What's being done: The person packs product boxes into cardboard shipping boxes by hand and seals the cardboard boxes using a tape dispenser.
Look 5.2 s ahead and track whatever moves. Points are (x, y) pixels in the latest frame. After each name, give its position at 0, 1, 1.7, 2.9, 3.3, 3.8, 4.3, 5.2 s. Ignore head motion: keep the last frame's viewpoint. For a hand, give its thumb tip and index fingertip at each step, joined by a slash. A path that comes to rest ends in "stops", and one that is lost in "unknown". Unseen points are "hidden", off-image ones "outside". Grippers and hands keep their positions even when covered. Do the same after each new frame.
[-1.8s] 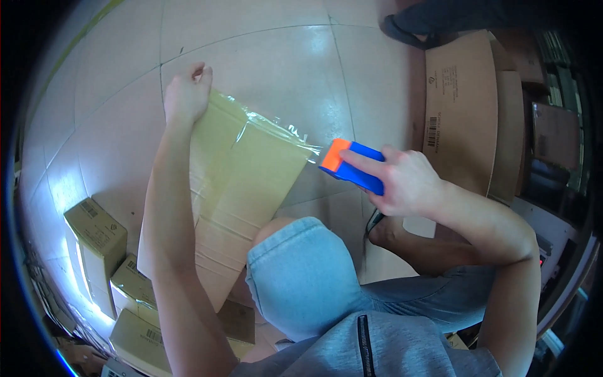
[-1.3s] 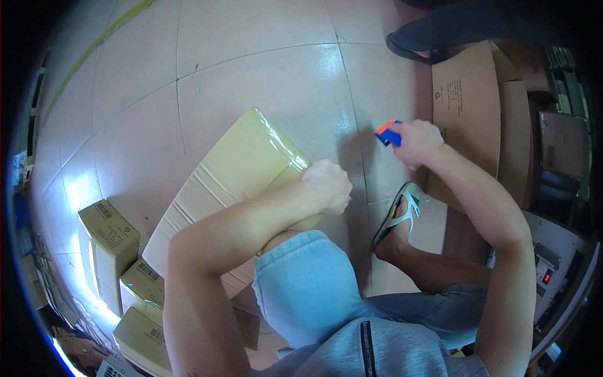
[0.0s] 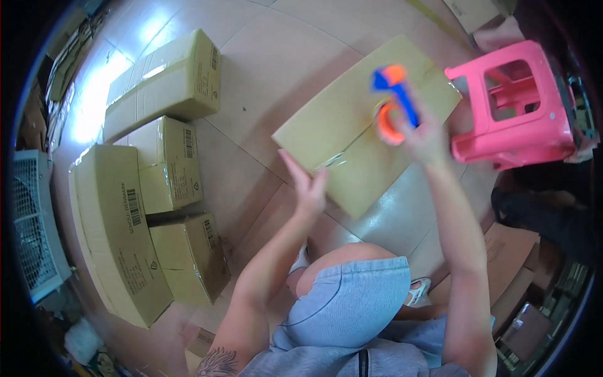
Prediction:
blue and orange tape dispenser: (393, 102) (339, 160) (389, 194) (418, 226) (472, 201) (480, 250) (470, 311) (433, 134)
brown cardboard shipping box: (363, 127) (409, 116) (415, 115) (399, 121) (402, 116) (352, 64) (299, 18) (345, 110)
left hand: (319, 167)/(283, 149) (380, 103)/(364, 93) (395, 130)/(387, 98) (345, 123)/(345, 112) (325, 128)/(301, 120) (323, 126)/(347, 119) (378, 35)/(366, 16) (307, 121)/(295, 95)
right hand: (402, 117)/(413, 86) (356, 181)/(337, 151) (402, 220)/(383, 189) (433, 249)/(422, 227) (475, 210)/(477, 188) (481, 271)/(488, 246) (469, 318)/(474, 304) (438, 142)/(427, 121)

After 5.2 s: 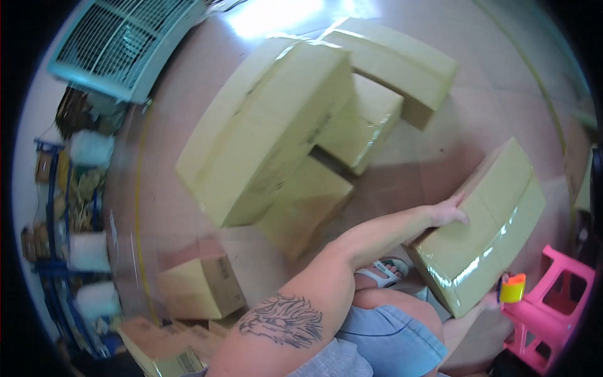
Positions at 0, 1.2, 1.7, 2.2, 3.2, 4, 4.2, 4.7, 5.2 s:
blue and orange tape dispenser: (512, 287) (551, 176) outside outside (477, 364) (476, 331) (473, 336) (515, 289) (489, 290)
brown cardboard shipping box: outside outside outside outside (484, 322) (471, 299) (477, 297) (483, 317) (464, 316)
left hand: (470, 222)/(468, 192) (337, 146)/(350, 153) (433, 207)/(437, 208) (510, 328)/(521, 329) (462, 304)/(460, 299) (481, 290)/(483, 262) (499, 280)/(493, 260) (524, 267)/(526, 258) (503, 238)/(513, 221)
right hand: (510, 295)/(515, 277) (555, 246)/(554, 232) outside outside (468, 371)/(478, 370) (470, 338)/(481, 327) (469, 344)/(475, 330) (507, 302)/(504, 300) (483, 297)/(497, 283)

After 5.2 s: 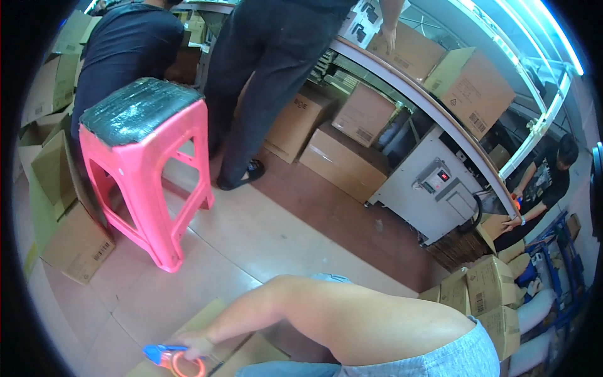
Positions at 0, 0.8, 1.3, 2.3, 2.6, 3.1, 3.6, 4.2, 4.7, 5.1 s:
blue and orange tape dispenser: (174, 359) (169, 358) (169, 359) outside outside outside outside (254, 367) (280, 335) (311, 297)
brown cardboard shipping box: (217, 349) outside outside outside outside outside outside outside (246, 368) (250, 363)
left hand: outside outside outside outside outside outside outside outside (210, 340)/(187, 336) (213, 334)/(201, 334)
right hand: (187, 362)/(159, 352) (176, 360)/(143, 337) (184, 363)/(151, 345) outside (237, 375)/outside outside outside (278, 360)/(249, 370) (305, 323)/(279, 334) (328, 290)/(304, 301)

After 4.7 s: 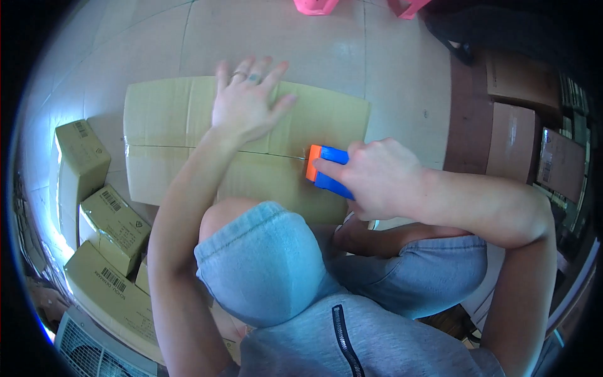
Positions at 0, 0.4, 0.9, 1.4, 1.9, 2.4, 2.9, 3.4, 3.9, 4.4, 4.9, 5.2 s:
blue and orange tape dispenser: (329, 169) (402, 187) (410, 152) (419, 101) (314, 16) (343, 73) (353, 92) (374, 154) (447, 154) (365, 123) outside (150, 111)
brown cardboard shipping box: (250, 151) (264, 150) (302, 133) (254, 86) (228, 114) (232, 124) (264, 117) (275, 113) (238, 100) (235, 112) (171, 66) (139, 69)
left hand: (261, 88)/(246, 62) (272, 87)/(262, 74) (335, 191)/(354, 174) (295, 30)/(270, 20) (254, 48)/(224, 53) (263, 61)/(231, 62) (322, 32)/(303, 39) (324, 31)/(317, 30) (344, 174)/(339, 150) (155, 130)/(132, 113) (170, 158)/(155, 159) (175, 161)/(157, 163)
right hand: (364, 195)/(330, 167) (420, 206)/(393, 180) (394, 173)/(384, 159) (428, 105)/(427, 74) outside (348, 72)/(347, 49) (354, 121)/(353, 88) (379, 186)/(379, 154) (443, 162)/(448, 145) (383, 122)/(368, 115) outside (167, 115)/(135, 89)

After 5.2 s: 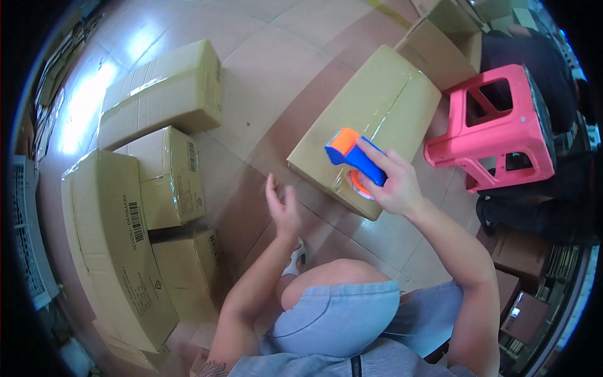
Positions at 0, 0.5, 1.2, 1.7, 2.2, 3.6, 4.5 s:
blue and orange tape dispenser: (356, 160) (299, 163) (311, 174) (373, 210) (389, 230) (402, 242) (448, 237)
brown cardboard shipping box: (372, 127) (372, 127) (388, 127) (384, 127) (374, 130) (378, 144) (381, 136)
left hand: (294, 190)/(272, 175) (263, 167)/(261, 158) (355, 116)/(335, 87) (344, 119)/(332, 104) (357, 206)/(368, 215) (340, 153)/(332, 121) (389, 226)/(403, 207)
right hand: (363, 174)/(362, 137) (306, 183)/(299, 156) (325, 198)/(308, 168) (387, 231)/(371, 205) (399, 245)/(388, 231) (410, 263)/(400, 234) (448, 236)/(447, 224)

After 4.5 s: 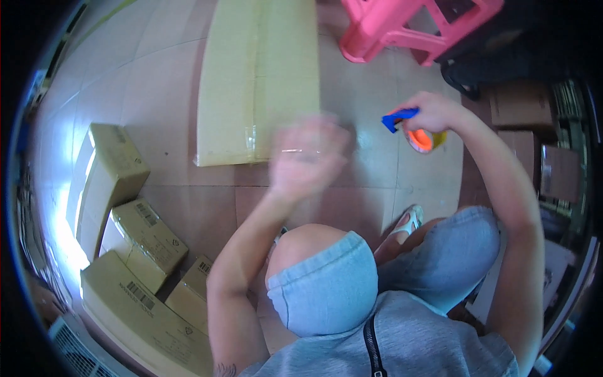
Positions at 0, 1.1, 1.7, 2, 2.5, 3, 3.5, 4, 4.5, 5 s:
blue and orange tape dispenser: (414, 128) (247, 75) (350, 37) hidden outside outside outside hidden hidden hidden
brown cardboard shipping box: (258, 80) (180, 104) (185, 280) outside outside outside outside hidden hidden hidden
left hand: (334, 157)/(332, 130) (166, 161)/(174, 157) (233, 342)/(201, 290) outside outside outside (550, 259)/(528, 231) unknown
right hand: (411, 128)/(404, 115) (257, 75)/(250, 78) (378, 20)/(274, 52) unknown

